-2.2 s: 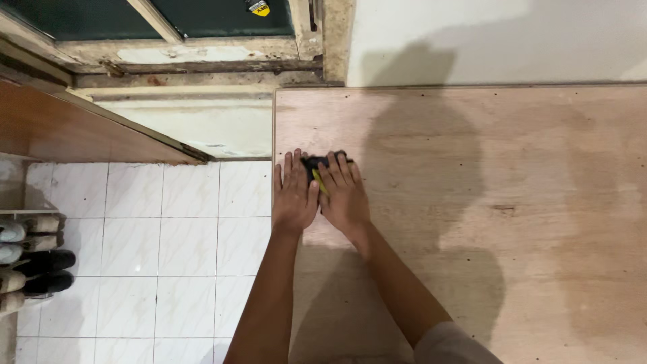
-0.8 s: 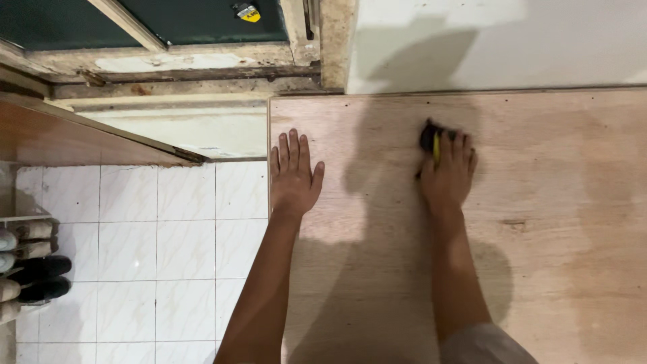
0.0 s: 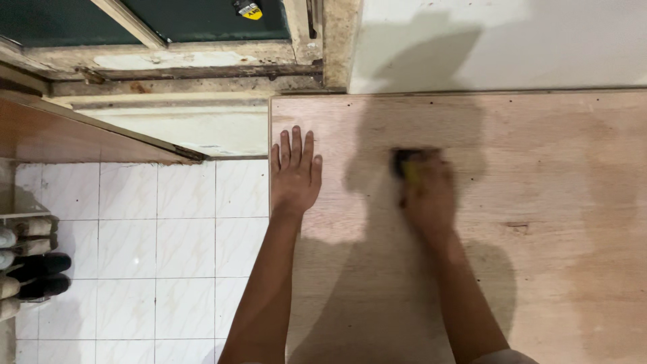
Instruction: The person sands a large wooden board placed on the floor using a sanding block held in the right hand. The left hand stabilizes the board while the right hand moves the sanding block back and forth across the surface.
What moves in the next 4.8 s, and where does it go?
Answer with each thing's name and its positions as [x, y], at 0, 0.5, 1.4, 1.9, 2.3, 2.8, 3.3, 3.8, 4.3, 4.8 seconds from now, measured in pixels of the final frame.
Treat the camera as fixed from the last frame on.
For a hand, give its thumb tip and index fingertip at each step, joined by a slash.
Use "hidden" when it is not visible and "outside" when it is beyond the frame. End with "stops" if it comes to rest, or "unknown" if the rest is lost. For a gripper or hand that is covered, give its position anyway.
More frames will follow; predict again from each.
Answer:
black and yellow sanding block: [418, 170] [370, 117] [386, 110] [382, 169] [402, 109] [368, 175] [414, 135] [393, 142] [412, 114] [358, 171]
right hand: [413, 178]/[415, 160] [358, 127]/[369, 101] [372, 119]/[389, 95] [380, 182]/[378, 157] [388, 122]/[406, 96] [369, 197]/[360, 161] [399, 145]/[416, 123] [389, 163]/[394, 135] [403, 129]/[415, 113] [355, 182]/[353, 158]

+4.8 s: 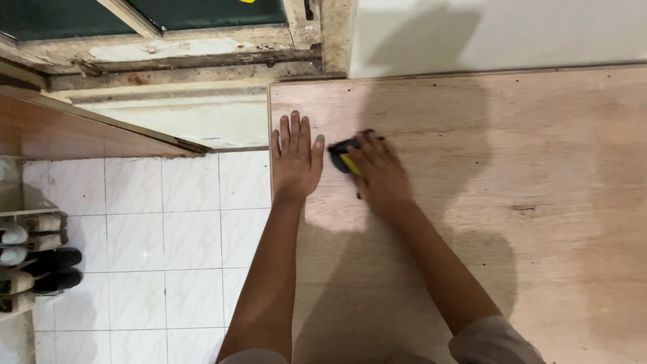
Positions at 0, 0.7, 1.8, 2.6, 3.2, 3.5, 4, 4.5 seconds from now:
black and yellow sanding block: [357, 159] [330, 129] [342, 163] [332, 126] [417, 112] [338, 112] [410, 175] [336, 113]
right hand: [354, 170]/[352, 145] [333, 143]/[329, 117] [338, 180]/[332, 151] [329, 141]/[330, 111] [406, 126]/[419, 98] [338, 126]/[334, 103] [403, 184]/[403, 161] [327, 127]/[336, 99]

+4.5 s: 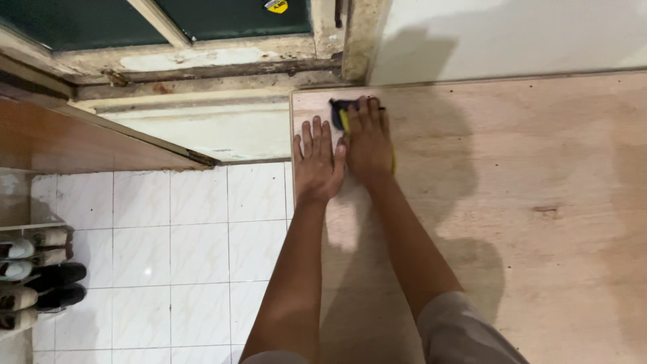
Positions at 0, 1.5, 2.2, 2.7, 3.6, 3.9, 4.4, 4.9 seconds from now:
black and yellow sanding block: [356, 119] [352, 161] [308, 168] [342, 117] [359, 177] [310, 180] [364, 243] [308, 225]
left hand: [342, 146]/[324, 122] [292, 148]/[283, 132] [278, 142]/[272, 127] [287, 159]/[278, 143] [299, 214]/[287, 191] [296, 225]/[285, 200] [296, 245]/[283, 224] [289, 258]/[280, 234]
right hand: [348, 134]/[355, 106] [348, 176]/[345, 151] [302, 186]/[294, 161] [334, 130]/[339, 102] [347, 190]/[357, 161] [304, 195]/[307, 166] [356, 253]/[359, 230] [305, 242]/[306, 212]

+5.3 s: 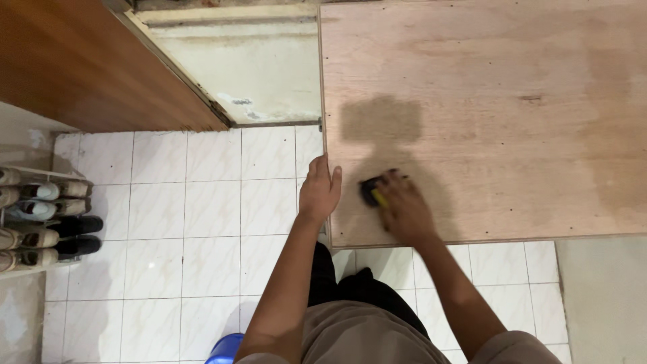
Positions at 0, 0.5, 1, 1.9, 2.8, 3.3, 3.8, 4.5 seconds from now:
black and yellow sanding block: [385, 195] [365, 133] [383, 183] [355, 215] [347, 215] [349, 124] [354, 186] [334, 112]
left hand: [339, 168]/[324, 154] [331, 178]/[317, 163] [333, 178]/[323, 167] [321, 165]/[313, 156] [315, 149]/[313, 141] [319, 149]/[309, 138] [316, 136]/[314, 127] [317, 126]/[311, 117]
right hand: [384, 206]/[379, 183] [355, 144]/[363, 121] [383, 194]/[381, 171] [356, 229]/[349, 208] [348, 223]/[340, 204] [342, 138]/[346, 113] [351, 199]/[349, 174] [329, 125]/[331, 101]

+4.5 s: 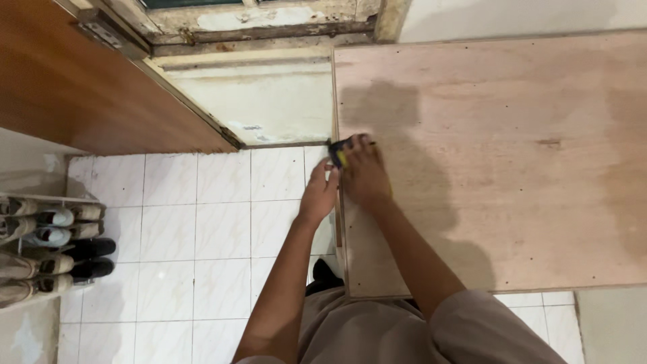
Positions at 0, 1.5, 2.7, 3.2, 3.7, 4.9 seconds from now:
black and yellow sanding block: [351, 156] [395, 119] [347, 72] [400, 102] [361, 79] [378, 135]
left hand: [335, 172]/[326, 159] [330, 130]/[322, 121] [328, 99]/[316, 94] [343, 101]/[331, 88] [338, 96]/[329, 92] [342, 110]/[324, 95]
right hand: [346, 169]/[347, 144] [390, 129]/[392, 107] [344, 85]/[345, 63] [397, 114]/[393, 94] [359, 91]/[359, 70] [380, 147]/[374, 125]

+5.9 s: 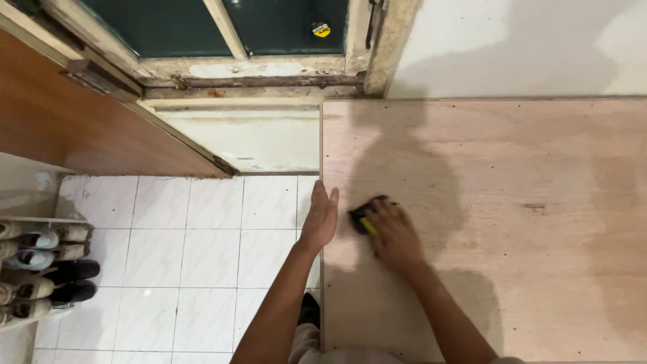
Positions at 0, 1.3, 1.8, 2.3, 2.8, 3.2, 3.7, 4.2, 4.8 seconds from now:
black and yellow sanding block: [374, 219] [397, 184] [369, 253] [377, 228] [405, 279] [362, 254] [434, 289] [354, 299] [436, 270]
left hand: [335, 197]/[318, 184] [338, 225]/[318, 204] [343, 254]/[323, 223] [336, 262]/[320, 235] [347, 268]/[322, 245] [331, 273]/[316, 251] [336, 279]/[318, 255] [329, 273]/[317, 250] [329, 277]/[320, 251]
right hand: [372, 234]/[370, 211] [385, 196]/[395, 172] [368, 267]/[366, 242] [368, 240]/[375, 217] [402, 291]/[401, 266] [360, 269]/[361, 244] [427, 304]/[429, 279] [347, 316]/[343, 290] [419, 273]/[442, 257]

